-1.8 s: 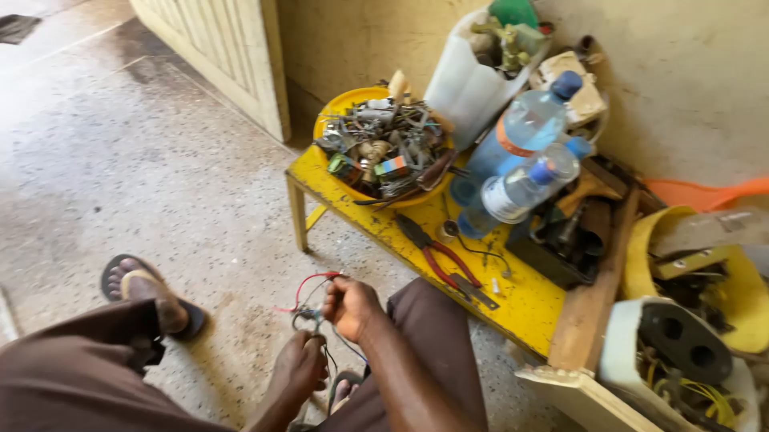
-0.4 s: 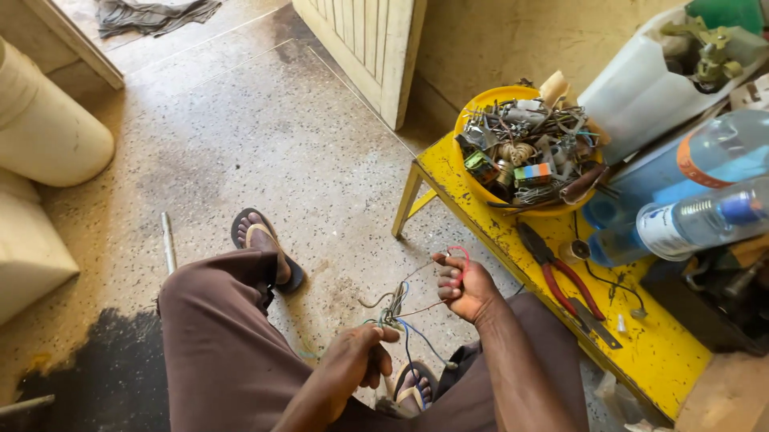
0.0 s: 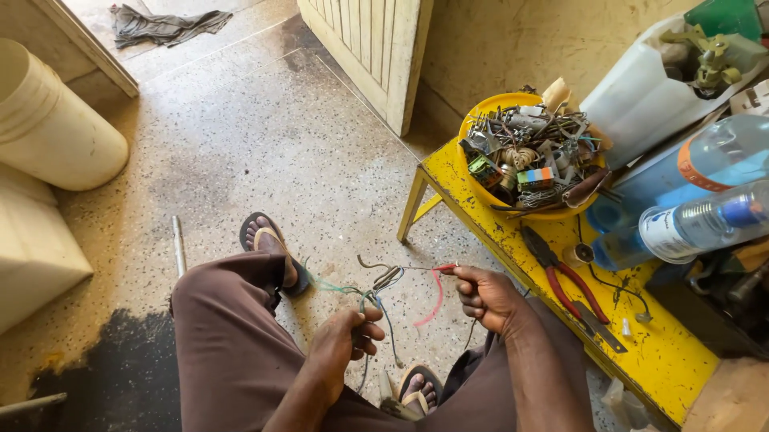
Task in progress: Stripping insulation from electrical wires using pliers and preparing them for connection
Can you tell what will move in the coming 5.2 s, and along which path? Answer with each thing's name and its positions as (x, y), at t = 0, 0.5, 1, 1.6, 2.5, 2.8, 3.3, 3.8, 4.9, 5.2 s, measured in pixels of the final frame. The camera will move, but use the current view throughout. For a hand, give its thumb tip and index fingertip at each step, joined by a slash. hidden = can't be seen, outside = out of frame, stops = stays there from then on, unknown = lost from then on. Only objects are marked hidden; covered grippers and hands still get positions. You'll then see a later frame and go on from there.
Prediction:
red and brown wire pair: (439, 278) (425, 282) (424, 279) (420, 285) (409, 307) (418, 292) (393, 335) (392, 339) stops
tangled bundle of multicoloured wires: (375, 292) (382, 296) (393, 289) (423, 270) (414, 281) (418, 286) (402, 274) (424, 332) (417, 287) (414, 297)
left hand: (356, 318)/(381, 316) (359, 323)/(386, 317) (365, 335)/(383, 317) (376, 284)/(386, 274) (409, 285)/(415, 286) (412, 291)/(418, 294) (392, 278)/(393, 284) (398, 292)/(405, 285) (396, 272)/(407, 278) (395, 269)/(405, 278)
right hand: (457, 271)/(444, 270) (445, 275)/(436, 271) (451, 270)/(444, 266) (446, 274)/(438, 269) (422, 300)/(419, 293) (415, 298)/(420, 296) (414, 310)/(412, 301) (429, 293)/(425, 289) (546, 298)/(566, 283) (559, 289)/(569, 286)

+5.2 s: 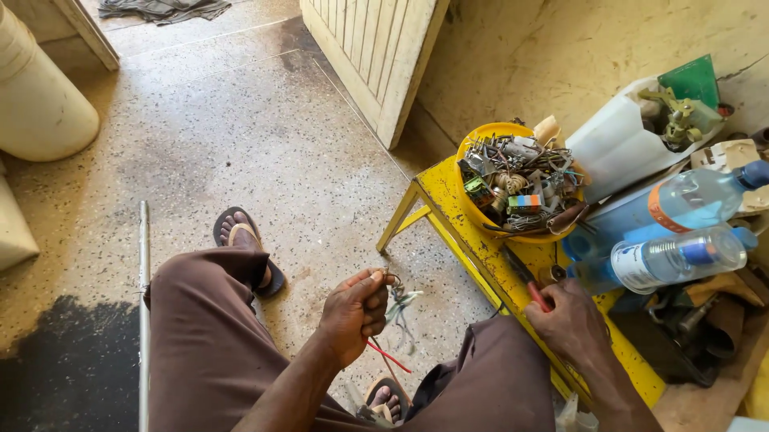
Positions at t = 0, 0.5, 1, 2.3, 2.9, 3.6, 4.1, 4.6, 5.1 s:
red-handled pliers: (531, 286) (429, 324) (403, 337) (414, 317) (409, 320) (416, 323) (403, 319) (447, 279) (471, 319)
red and brown wire pair: (375, 346) (394, 284) (357, 351) (361, 364) (362, 364) (367, 360) (384, 356) (398, 353) (381, 299)
tangled bundle of multicoloured wires: (399, 302) (388, 304) (378, 305) (391, 281) (382, 281) (389, 306) (393, 322) (421, 280) (384, 283)
left hand: (382, 273)/(392, 283) (393, 289)/(397, 291) (369, 277)/(368, 275) (385, 292)/(381, 297) (386, 294)/(382, 292) (399, 294)/(390, 321) (384, 306)/(376, 328) (402, 359)/(409, 360) (396, 301)/(387, 258)
right hand: (531, 306)/(540, 304) (424, 357)/(434, 355) (410, 388)/(387, 354) (427, 365)/(404, 342) (416, 369)/(390, 338) (399, 352)/(393, 344) (402, 332)/(407, 341) (439, 285)/(439, 316) (453, 335)/(443, 356)

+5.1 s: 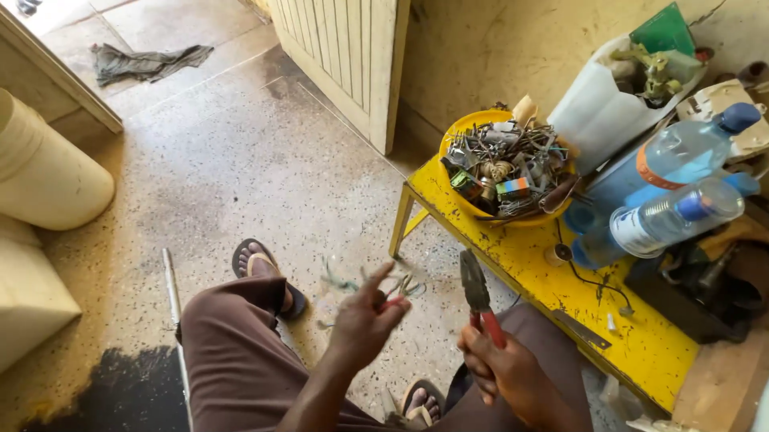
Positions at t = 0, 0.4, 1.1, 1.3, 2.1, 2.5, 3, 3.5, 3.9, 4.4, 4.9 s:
red-handled pliers: (481, 310) (495, 333) outside outside outside (563, 322) (537, 277) (546, 277) stops
red and brown wire pair: (390, 304) (435, 305) (691, 397) (607, 344) (435, 290) (366, 292) (370, 303) (362, 286) (353, 258) (370, 253) (355, 233)
tangled bundle of multicoloured wires: (390, 288) (461, 288) outside outside outside outside hidden hidden hidden hidden hidden
left hand: (405, 304)/(391, 263) (447, 301)/(438, 318) outside (644, 370)/(662, 352) (426, 297)/(448, 297) (359, 301)/(369, 296) (368, 270)/(370, 261) (370, 248)/(368, 250) (353, 237)/(354, 235) (356, 230)/(358, 224) (344, 224)/(349, 235)
right hand: (465, 328)/(460, 349) (484, 355)/(468, 327) outside/(757, 416) outside outside (553, 344)/(572, 311) (529, 297)/(548, 286) (365, 248)/(364, 242) (363, 244)/(361, 238) stops

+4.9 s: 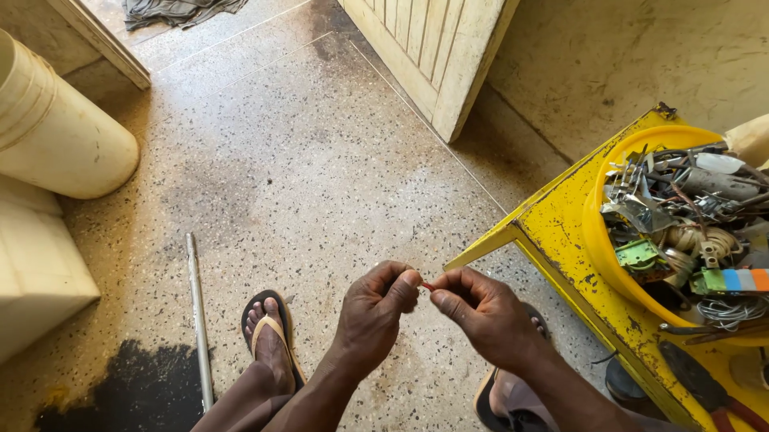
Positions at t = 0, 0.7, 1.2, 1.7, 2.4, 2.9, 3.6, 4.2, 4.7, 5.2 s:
red and brown wire pair: (427, 287) (416, 287) (433, 286) (429, 288) (427, 295) (431, 298) (437, 297) (444, 293) (428, 327) (426, 342)
left hand: (415, 275)/(419, 290) (395, 269)/(418, 272) (415, 280)/(424, 272) (410, 278)/(422, 270) (416, 288)/(426, 282) (430, 293)/(428, 288) (437, 299)/(435, 289) (445, 307)/(442, 298) (437, 299)/(438, 303) (428, 296)/(435, 296)
right hand: (433, 296)/(430, 293) (423, 303)/(428, 306) (439, 298)/(438, 303) (428, 304)/(436, 308) (427, 311)/(439, 306) (428, 310)/(442, 307) (422, 311)/(442, 312) (427, 318)/(438, 320) (426, 317)/(428, 322) (425, 317)/(441, 326)

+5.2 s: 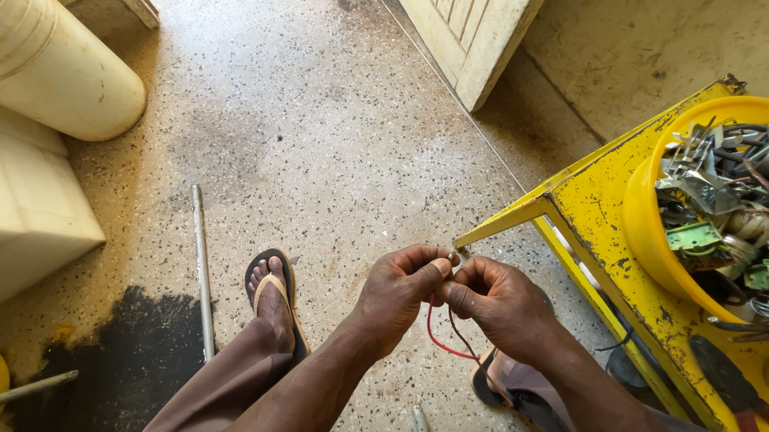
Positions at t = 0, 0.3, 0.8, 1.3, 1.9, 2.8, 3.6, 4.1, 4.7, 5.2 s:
red and brown wire pair: (440, 314) (425, 310) (427, 300) (423, 303) (424, 308) (434, 264) (453, 260) (453, 254) (427, 312) (484, 285)
left hand: (446, 267)/(454, 268) (445, 264)/(454, 263) (443, 265)/(453, 268) (442, 266)/(456, 272) (440, 261)/(449, 259) (441, 267)/(442, 268) (448, 268)/(450, 270) (449, 260)/(456, 270) (440, 274)/(443, 289) (480, 297)/(485, 303)
right hand: (440, 288)/(456, 299) (444, 285)/(448, 296) (477, 250)/(464, 266) (480, 247)/(470, 267) (469, 260)/(462, 271) (470, 267)/(459, 282) (465, 264)/(453, 278) (457, 266)/(453, 285) (737, 420)/(749, 403) (763, 421)/outside

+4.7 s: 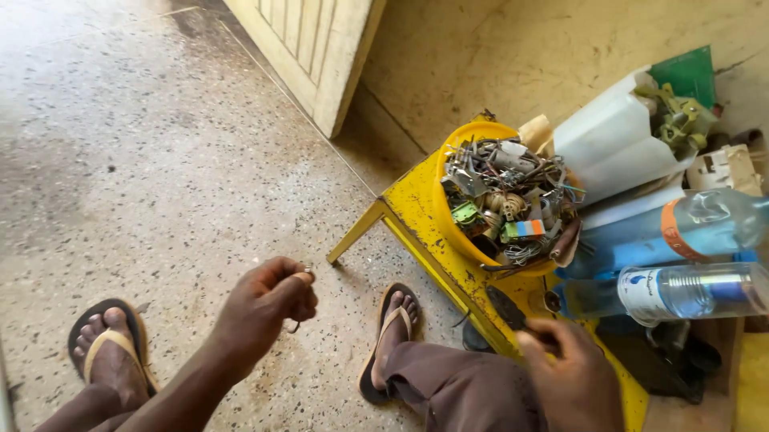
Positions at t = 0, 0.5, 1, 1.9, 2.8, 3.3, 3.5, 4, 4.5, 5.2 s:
red-handled pliers: (519, 324) (537, 322) (552, 322) (317, 268) (313, 287) stops
red and brown wire pair: (297, 314) (343, 278) (312, 317) (242, 260) (256, 273) (255, 271) (254, 273) (253, 275) (249, 275) (271, 262)
left hand: (306, 278)/(310, 290) (341, 289)/(346, 294) (325, 274)/(340, 285) (254, 255)/(260, 259) (268, 270)/(273, 281) (269, 267)/(275, 279) (269, 270)/(275, 280) (266, 270)/(274, 281) (263, 271)/(271, 279) (267, 269)/(278, 272)
right hand: (524, 340)/(530, 327) (548, 344)/(552, 328) (538, 326)/(557, 340) (316, 285)/(302, 282) (312, 304)/(308, 313) (315, 299)/(304, 311) (311, 301)/(306, 316) (306, 303)/(310, 322) (300, 304)/(306, 322) (306, 300)/(293, 297)

